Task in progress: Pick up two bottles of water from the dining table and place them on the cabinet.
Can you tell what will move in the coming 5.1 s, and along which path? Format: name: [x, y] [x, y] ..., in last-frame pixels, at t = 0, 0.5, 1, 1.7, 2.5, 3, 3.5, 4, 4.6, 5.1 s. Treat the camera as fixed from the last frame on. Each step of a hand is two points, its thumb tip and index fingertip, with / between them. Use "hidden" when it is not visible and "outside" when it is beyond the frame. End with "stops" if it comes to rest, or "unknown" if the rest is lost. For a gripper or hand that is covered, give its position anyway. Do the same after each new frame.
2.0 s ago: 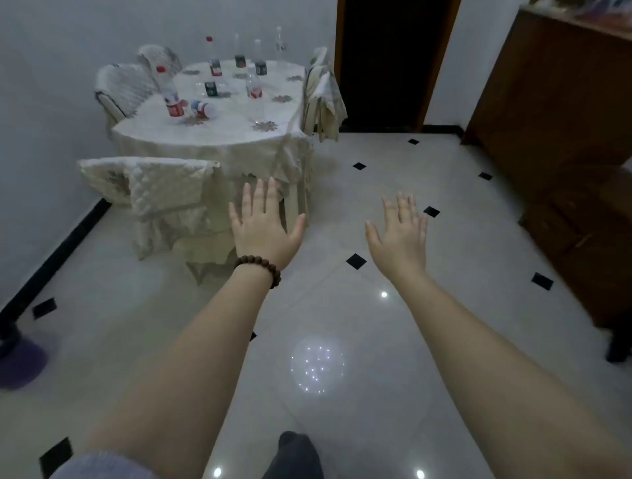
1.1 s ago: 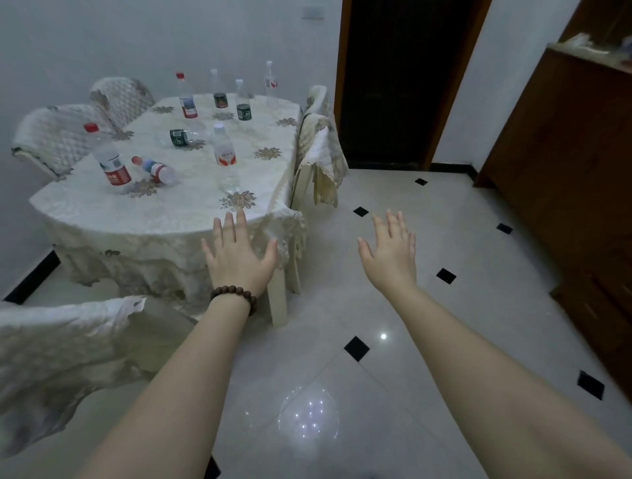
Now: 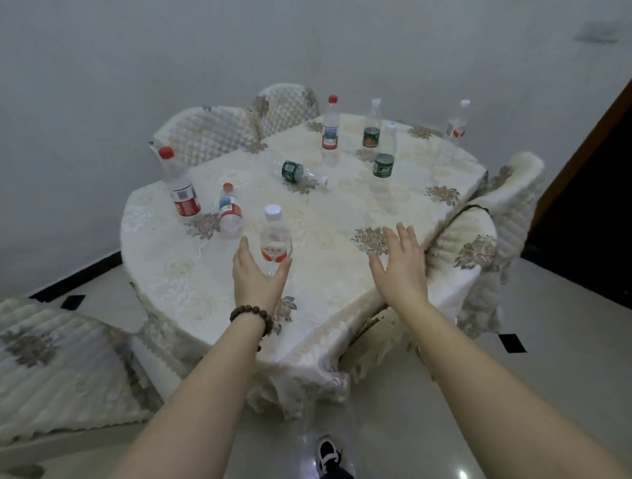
clear bottle with white cap and red-white label: [275, 243] [295, 218] [345, 176] [320, 187] outside hidden hidden hidden hidden hidden
green-label water bottle: [384, 158] [384, 158] [384, 158] [373, 159] [295, 426] hidden hidden hidden hidden hidden
left hand: [289, 255]/[243, 236] [314, 210]/[283, 202] [363, 167]/[339, 162] [338, 173]/[313, 174] outside unknown
right hand: [373, 249]/[386, 227] [381, 197]/[388, 180] [400, 162]/[411, 145] [373, 155]/[375, 141] [314, 457]/[261, 406] unknown

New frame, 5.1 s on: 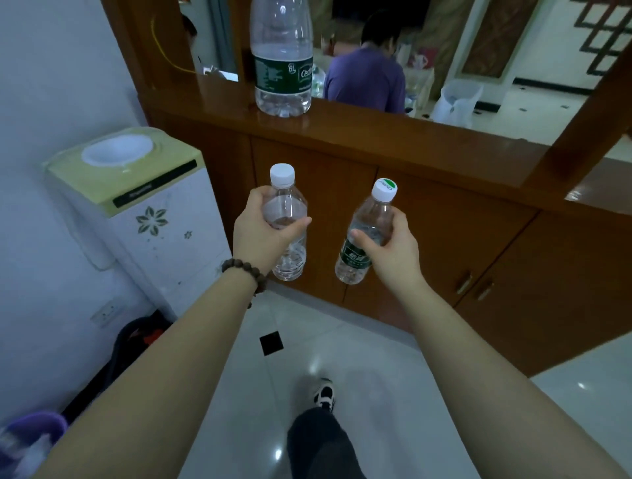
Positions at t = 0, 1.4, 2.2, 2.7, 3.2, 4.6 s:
clear bottle with white cap and red-white label: [286, 221] [333, 75] [327, 72] [327, 74] [327, 74] hidden
green-label water bottle: [365, 233] [352, 65] [354, 66] [357, 66] [358, 62] hidden
left hand: [309, 219]/[280, 190] [343, 62]/[328, 46] [333, 68]/[317, 36] [334, 78]/[316, 49] [365, 108]/[355, 85] outside
right hand: [354, 230]/[379, 203] [346, 67]/[366, 58] [349, 65]/[367, 55] [355, 74]/[376, 60] [389, 105]/[409, 98] unknown

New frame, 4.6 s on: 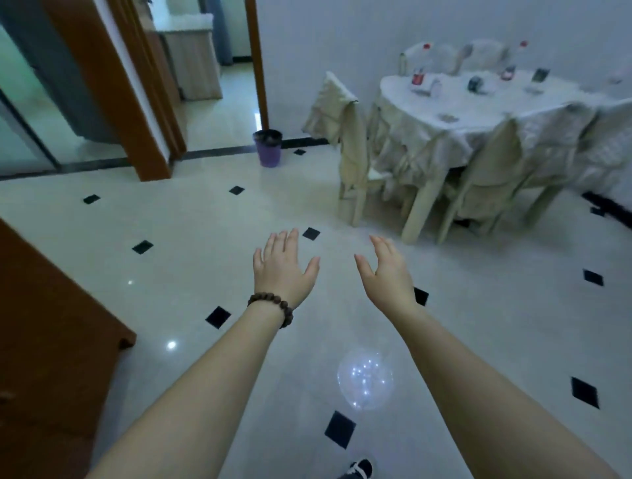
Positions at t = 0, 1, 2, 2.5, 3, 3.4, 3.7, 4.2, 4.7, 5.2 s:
red-capped water bottle: [420, 71] [420, 71] [420, 71] [420, 71] [420, 71] [410, 66] [416, 66] [472, 67] [523, 95] [505, 173]
red-capped water bottle: [434, 88] [434, 88] [434, 88] [434, 88] [434, 88] [423, 87] [432, 83] [494, 65] [541, 95] [484, 169]
left hand: [314, 253]/[291, 226] [428, 145]/[415, 129] [418, 78]/[410, 69] [413, 69]/[405, 61] [414, 62]/[403, 56] [416, 64]/[408, 59] [422, 63]/[415, 58] [474, 61]/[472, 56] [517, 80]/[527, 76] [484, 144]/[517, 146]
right hand: [359, 253]/[374, 234] [456, 155]/[469, 151] [443, 84]/[450, 83] [435, 75]/[441, 75] [426, 72]/[432, 72] [419, 82]/[430, 86] [428, 79]/[434, 84] [481, 61]/[490, 63] [522, 85]/[528, 87] [471, 153]/[471, 158]

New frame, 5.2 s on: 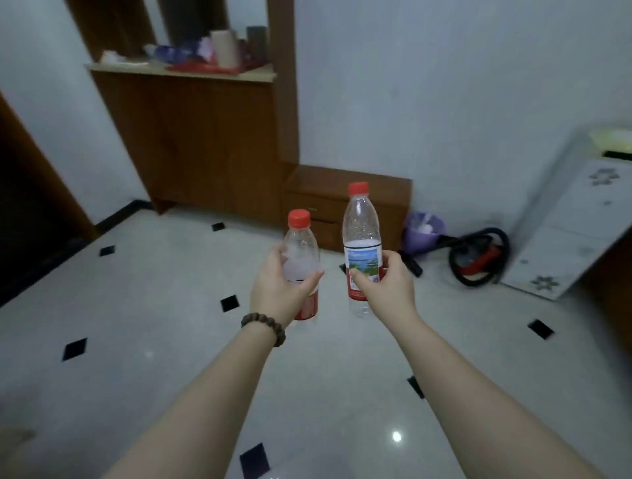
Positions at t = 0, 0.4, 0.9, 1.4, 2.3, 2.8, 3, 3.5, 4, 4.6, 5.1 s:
red-capped water bottle: [301, 265] [488, 273] [620, 227] outside outside outside outside outside outside outside hidden
red-capped water bottle: [361, 250] [572, 290] outside outside outside outside outside outside outside outside hidden
left hand: [322, 269]/[290, 248] [513, 284]/[479, 253] outside/[613, 213] outside outside outside outside outside outside outside outside
right hand: [351, 270]/[369, 258] [546, 306]/[574, 303] outside outside outside outside outside outside outside outside outside

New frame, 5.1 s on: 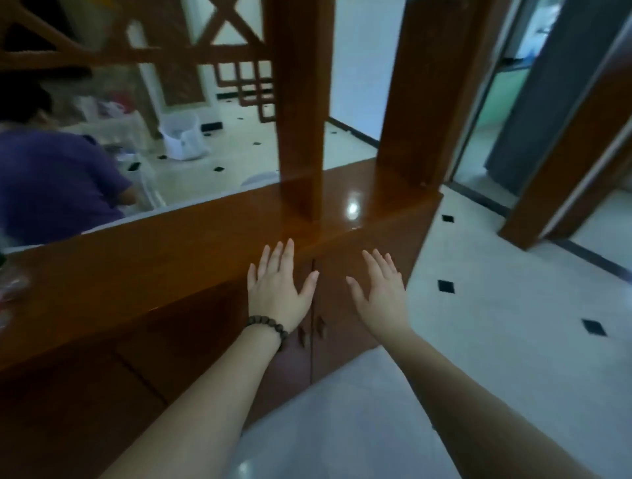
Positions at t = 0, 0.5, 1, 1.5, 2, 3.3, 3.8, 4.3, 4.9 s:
left hand: [315, 266]/[288, 234] [577, 368]/[557, 314] outside unknown
right hand: [348, 274]/[365, 248] outside outside unknown

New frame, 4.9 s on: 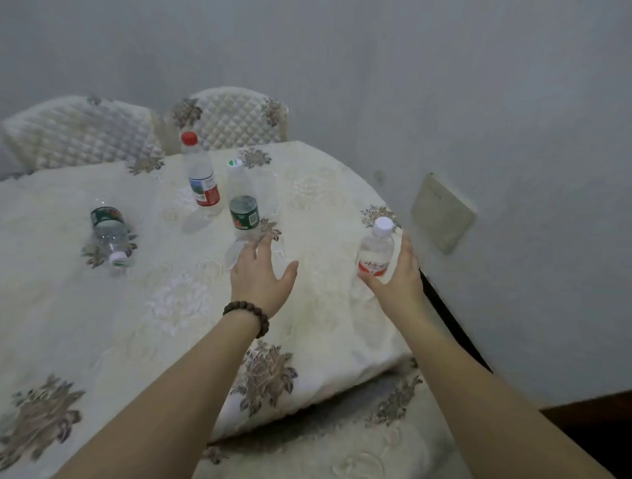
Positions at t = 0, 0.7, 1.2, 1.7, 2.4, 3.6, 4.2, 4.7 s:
green-label water bottle: [242, 203] [242, 203] [229, 200] [13, 283] hidden hidden hidden hidden
clear bottle with white cap and red-white label: [374, 259] [348, 233] [334, 231] [202, 252] hidden hidden hidden hidden
left hand: [292, 258]/[267, 233] [264, 198]/[226, 180] [243, 193]/[216, 181] [39, 264]/outside unknown
right hand: [359, 270]/[405, 233] [333, 237]/[356, 211] [319, 238]/[340, 209] [184, 272]/[197, 220] unknown

